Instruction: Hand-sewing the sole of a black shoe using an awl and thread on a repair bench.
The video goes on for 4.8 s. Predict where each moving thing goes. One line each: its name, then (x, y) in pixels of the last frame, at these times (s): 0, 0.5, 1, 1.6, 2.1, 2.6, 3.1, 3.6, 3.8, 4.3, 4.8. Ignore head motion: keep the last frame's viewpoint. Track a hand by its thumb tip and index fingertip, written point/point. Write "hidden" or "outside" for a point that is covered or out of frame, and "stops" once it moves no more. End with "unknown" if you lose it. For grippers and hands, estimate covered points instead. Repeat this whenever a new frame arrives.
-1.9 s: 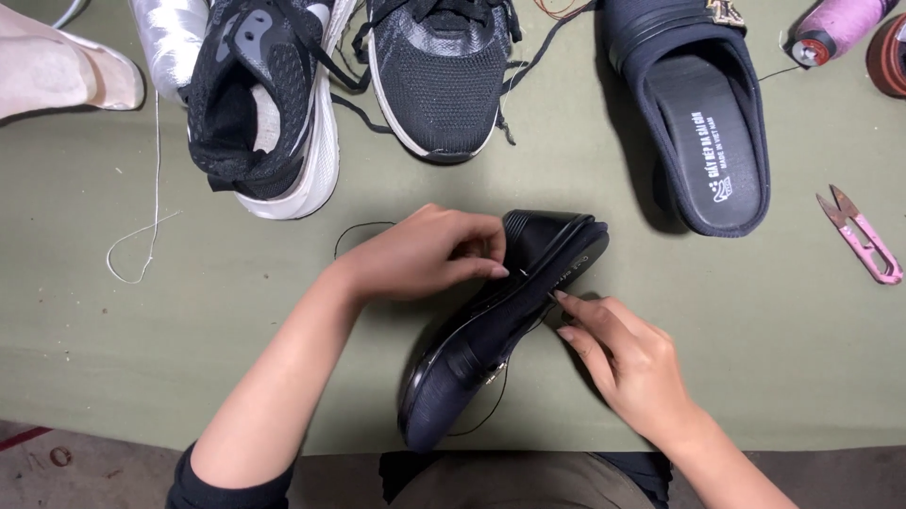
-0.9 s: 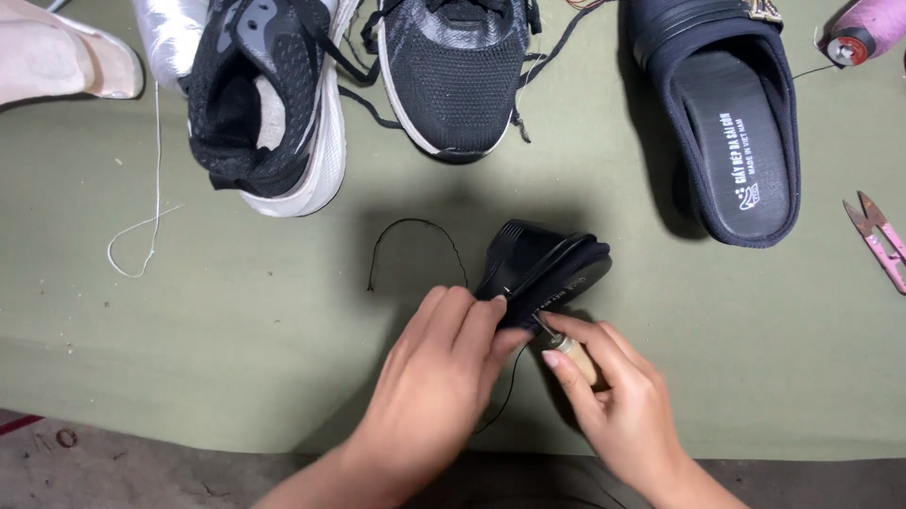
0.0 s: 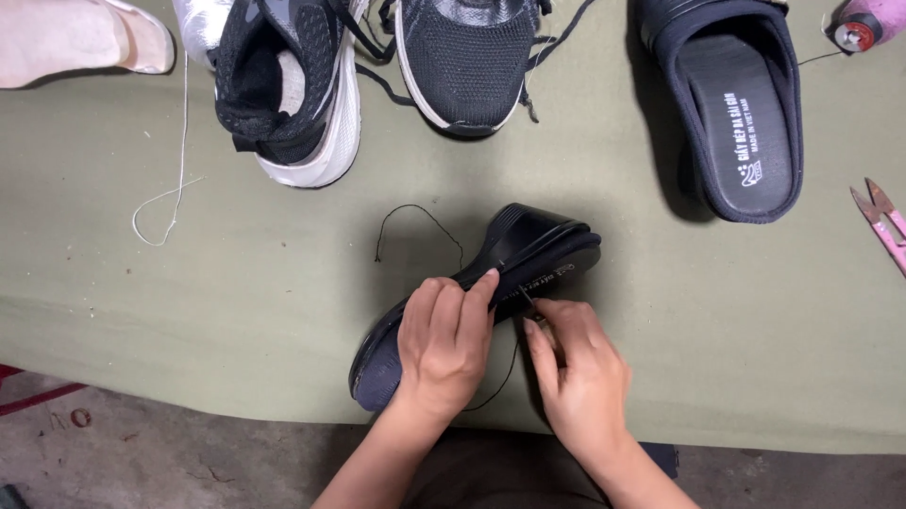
black wedge mule shoe: (476, 300) (477, 304) (478, 306) (486, 315) (486, 327) (497, 337) (495, 348) (484, 297) (484, 297) (480, 292) (472, 303)
wooden-handled awl: (542, 322) (534, 328) (536, 327) (540, 334) (538, 346) (550, 361) (546, 361) (546, 359) (607, 349) (682, 291) (682, 291)
black thread: (428, 212) (428, 212) (428, 212) (428, 212) (428, 212) (428, 212) (428, 212) (501, 394) (512, 370) (512, 370) (490, 269)
left hand: (480, 274)/(485, 282) (487, 280)/(488, 285) (482, 287)/(497, 276) (504, 284)/(495, 275) (508, 284)/(502, 281) (523, 297)/(516, 295) (523, 295)/(512, 316) (489, 249)/(481, 262) (485, 258)/(474, 250) (471, 260)/(466, 239) (469, 244)/(479, 236)
right hand: (535, 327)/(535, 310) (528, 337)/(534, 318) (526, 339)/(534, 318) (531, 328)/(523, 320) (541, 331)/(525, 326) (554, 334)/(537, 333) (549, 337)/(531, 335) (551, 350)/(533, 348) (603, 350)/(600, 317) (562, 267)/(571, 263) (506, 247)/(520, 249)

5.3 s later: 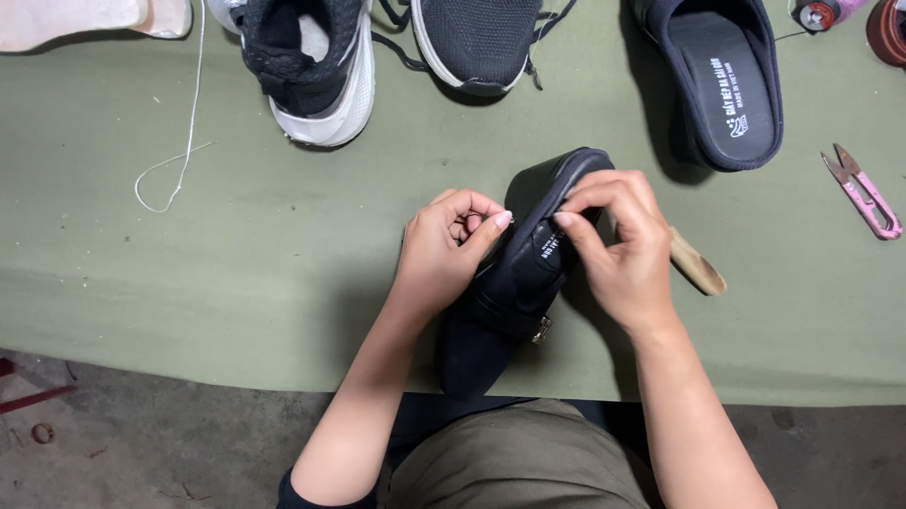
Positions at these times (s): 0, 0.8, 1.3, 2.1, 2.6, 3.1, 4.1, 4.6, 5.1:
black wedge mule shoe: (518, 271) (522, 272) (530, 275) (516, 266) (503, 259) stops
wooden-handled awl: (679, 252) (679, 252) (679, 252) (669, 239) (577, 266) (547, 261) (551, 244) (550, 243) (565, 246)
black thread: (521, 222) (513, 217) (458, 203) (495, 231) stops
left hand: (503, 221)/(504, 219) (495, 222)/(494, 211) (528, 247)/(504, 229) (478, 246)/(492, 236) (478, 216)/(470, 203) (478, 212)/(472, 212) (470, 207)/(473, 208) stops
right hand: (554, 209)/(565, 208) (545, 213)/(557, 215) (547, 221)/(560, 217) (645, 237)/(681, 207) (584, 281)/(572, 253) (550, 271)/(543, 247) (554, 253)/(540, 236) (553, 252)/(538, 236) (542, 246)/(545, 233)

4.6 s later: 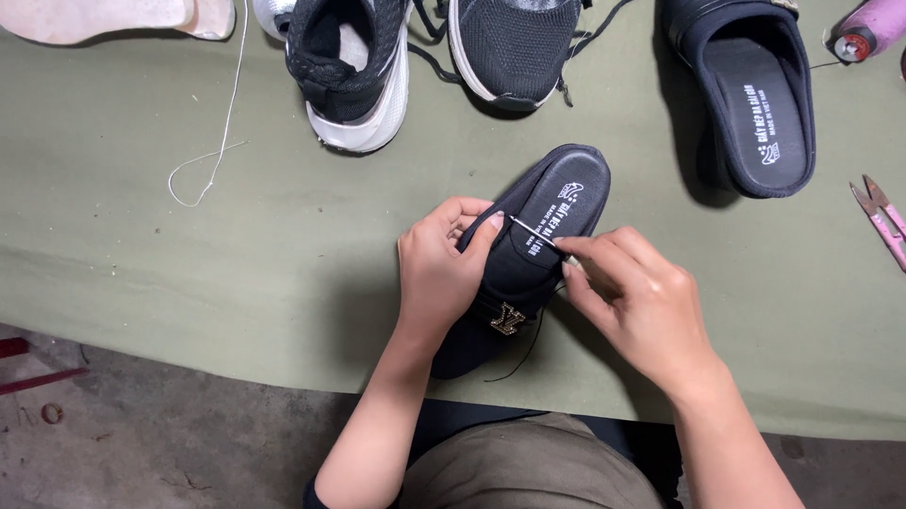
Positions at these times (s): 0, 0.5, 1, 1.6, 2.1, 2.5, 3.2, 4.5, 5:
wooden-handled awl: (571, 257) (587, 261) (592, 260) (577, 263) (574, 262) (574, 263) (576, 265) (556, 202) (559, 204)
black thread: (514, 246) (514, 246) (514, 246) (523, 231) (522, 224) (519, 230) (512, 228) (516, 226) (522, 224)
left hand: (494, 218)/(496, 220) (492, 220)/(495, 219) (493, 224)/(492, 216) (517, 226)/(501, 226) (508, 223)/(507, 226) (510, 225)/(510, 227) (503, 227)/(502, 222) (505, 218)/(511, 214) (514, 212)/(514, 214)
right hand: (573, 266)/(559, 250) (562, 260)/(565, 247) (565, 263)/(570, 246) (564, 265)/(566, 249) (568, 260)/(569, 247) (572, 259)/(575, 249) (563, 268)/(568, 255) (533, 221)/(555, 194) (532, 229)/(554, 197)

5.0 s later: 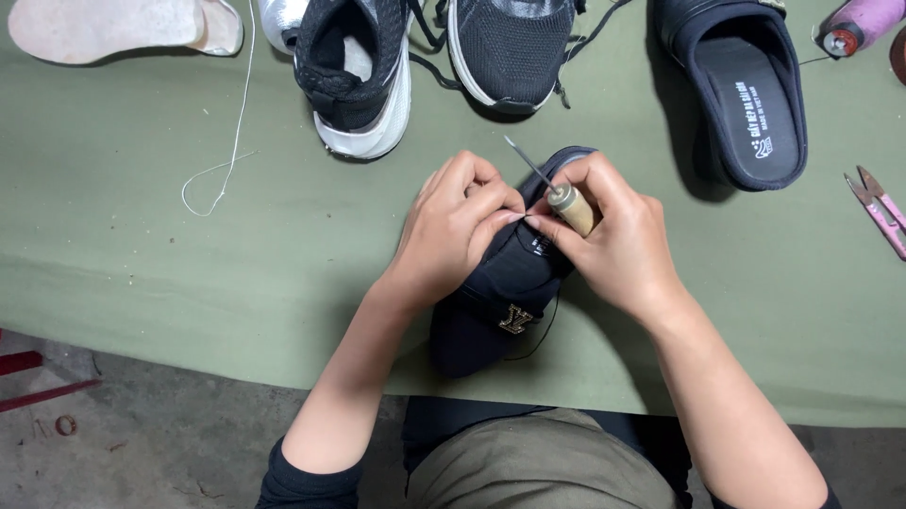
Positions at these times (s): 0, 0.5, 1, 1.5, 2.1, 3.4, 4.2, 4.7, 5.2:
wooden-handled awl: (561, 198) (569, 198) (563, 203) (628, 218) (602, 222) (595, 223) (582, 251) (580, 251) (575, 266)
black thread: (525, 219) (531, 222) (528, 226) (521, 224) (518, 229) stops
left hand: (518, 207)/(517, 209) (530, 221)/(520, 214) (522, 221)/(516, 222) (512, 213)/(520, 214) (509, 216)/(515, 218) (498, 218)/(505, 222) (494, 220)/(506, 219) (502, 223)/(508, 221) (496, 216)/(505, 221)
right hand: (535, 223)/(555, 191) (537, 223)/(557, 192) (532, 223)/(551, 194) (618, 231)/(627, 213) (594, 244)/(601, 219) (590, 250)/(592, 218) (573, 271)/(577, 244) (571, 271)/(582, 240) (568, 276)/(578, 253)

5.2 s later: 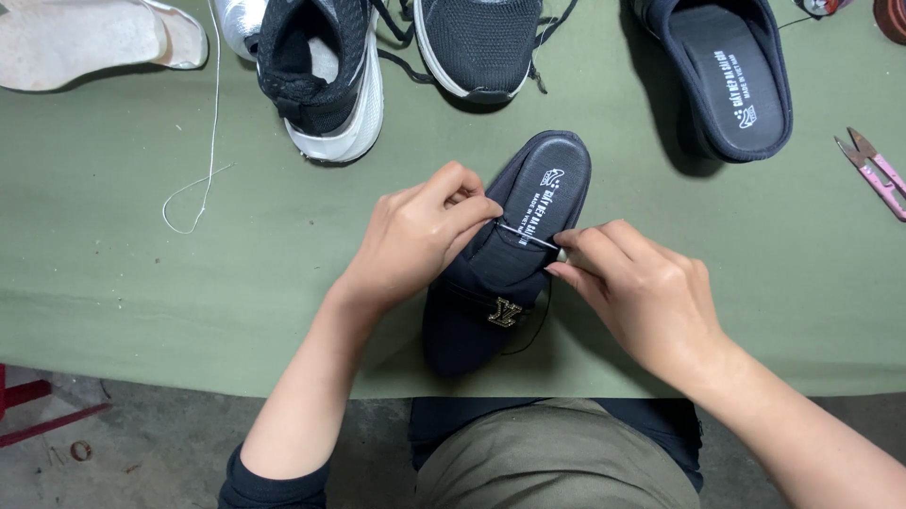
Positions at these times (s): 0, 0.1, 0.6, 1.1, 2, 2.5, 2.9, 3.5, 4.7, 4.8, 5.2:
wooden-handled awl: (565, 254) (565, 255) (572, 247) (578, 237) (580, 229) (576, 231) (570, 251) (572, 256) (565, 245) stops
right hand: (558, 265)/(567, 242) (557, 266)/(567, 243) (564, 267)/(568, 233) (571, 260)/(567, 226) (573, 258)/(570, 224) (570, 257)/(569, 225) (561, 265)/(567, 240) (567, 263)/(572, 245) (556, 253)/(564, 235) stops

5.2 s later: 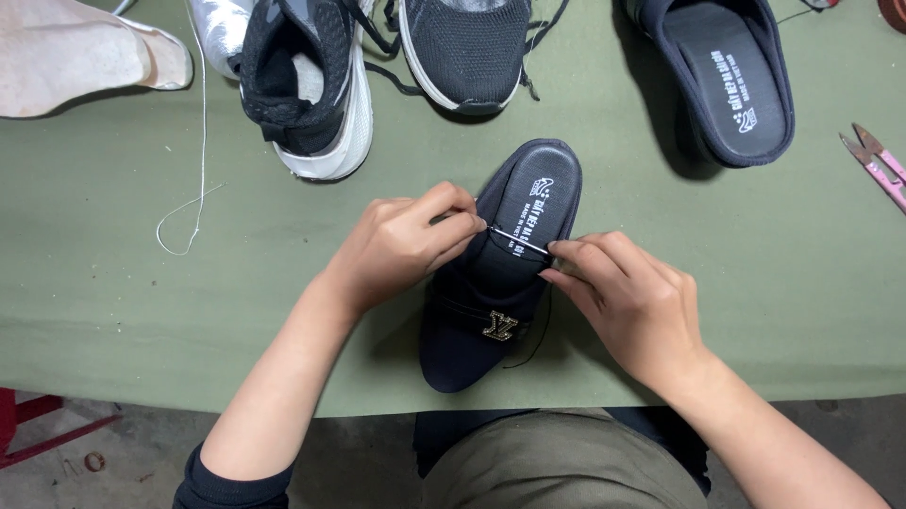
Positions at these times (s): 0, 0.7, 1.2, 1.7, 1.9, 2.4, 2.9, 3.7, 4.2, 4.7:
black wedge mule shoe: (501, 266) (501, 268) (503, 275) (509, 268) (548, 280) (554, 297) (552, 299) (545, 296) (533, 294) (535, 304)
wooden-handled awl: (558, 259) (556, 257) (860, 256) (768, 265) stops
black thread: (488, 230) (488, 223) (569, 242) (569, 242) (568, 252) (618, 247) (610, 246) (501, 219) (453, 194) (397, 234)
left hand: (467, 219)/(462, 229) (476, 218)/(459, 239) (462, 233)/(467, 234) (479, 259)/(473, 242) (543, 300)/(516, 267) (536, 257)/(537, 220) (540, 258)/(539, 240) (474, 184)/(502, 200) (405, 179)/(423, 195) (511, 257)/(508, 243)
right hand: (549, 268)/(557, 247) (549, 259)/(558, 244) (834, 243)/(861, 232) (613, 264)/(622, 239) (564, 251)/(571, 238) (642, 260)/(647, 243) (541, 305)/(598, 274) (551, 302)/(585, 264) (540, 308)/(563, 268) (522, 312)/(543, 289)

